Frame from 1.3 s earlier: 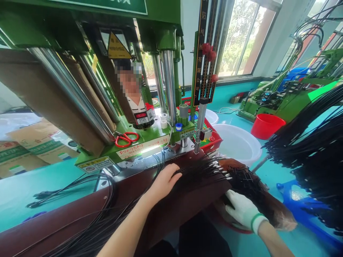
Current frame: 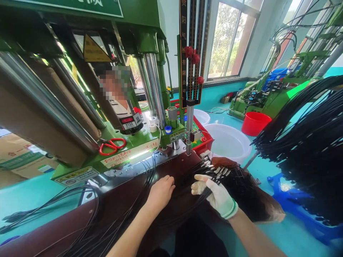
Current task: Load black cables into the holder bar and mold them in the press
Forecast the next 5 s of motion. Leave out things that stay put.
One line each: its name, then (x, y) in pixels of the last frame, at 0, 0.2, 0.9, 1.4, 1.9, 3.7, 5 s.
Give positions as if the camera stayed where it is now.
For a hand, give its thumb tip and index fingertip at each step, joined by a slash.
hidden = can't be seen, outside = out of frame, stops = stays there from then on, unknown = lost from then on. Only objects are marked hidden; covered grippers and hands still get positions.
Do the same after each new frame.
bunch of black cables with metal plugs: (203, 196) (201, 196) (185, 215) (190, 213) (170, 200) (177, 201) (174, 201)
left hand: (172, 185)/(170, 187) (172, 188)/(171, 192) (187, 219)/(189, 221) (193, 200)/(199, 208) (175, 188)/(177, 193) (186, 188)/(182, 193) (178, 184)/(177, 193)
right hand: (208, 179)/(197, 178) (208, 177)/(196, 174) (178, 220)/(165, 214) (180, 190)/(168, 192) (171, 163)/(167, 160) (190, 182)/(183, 177) (190, 184)/(185, 177)

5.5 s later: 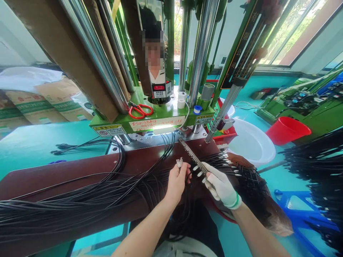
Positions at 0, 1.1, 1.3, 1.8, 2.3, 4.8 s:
left hand: (186, 163)/(188, 168) (191, 165)/(189, 172) (180, 157)/(180, 163) (187, 159)/(184, 166) (185, 159)/(183, 167) unknown

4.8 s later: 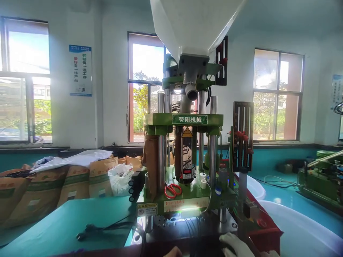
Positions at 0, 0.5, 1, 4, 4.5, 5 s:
bunch of black cables with molded ends: (192, 242) (192, 242) (192, 242) (194, 233) (194, 225) (203, 239)

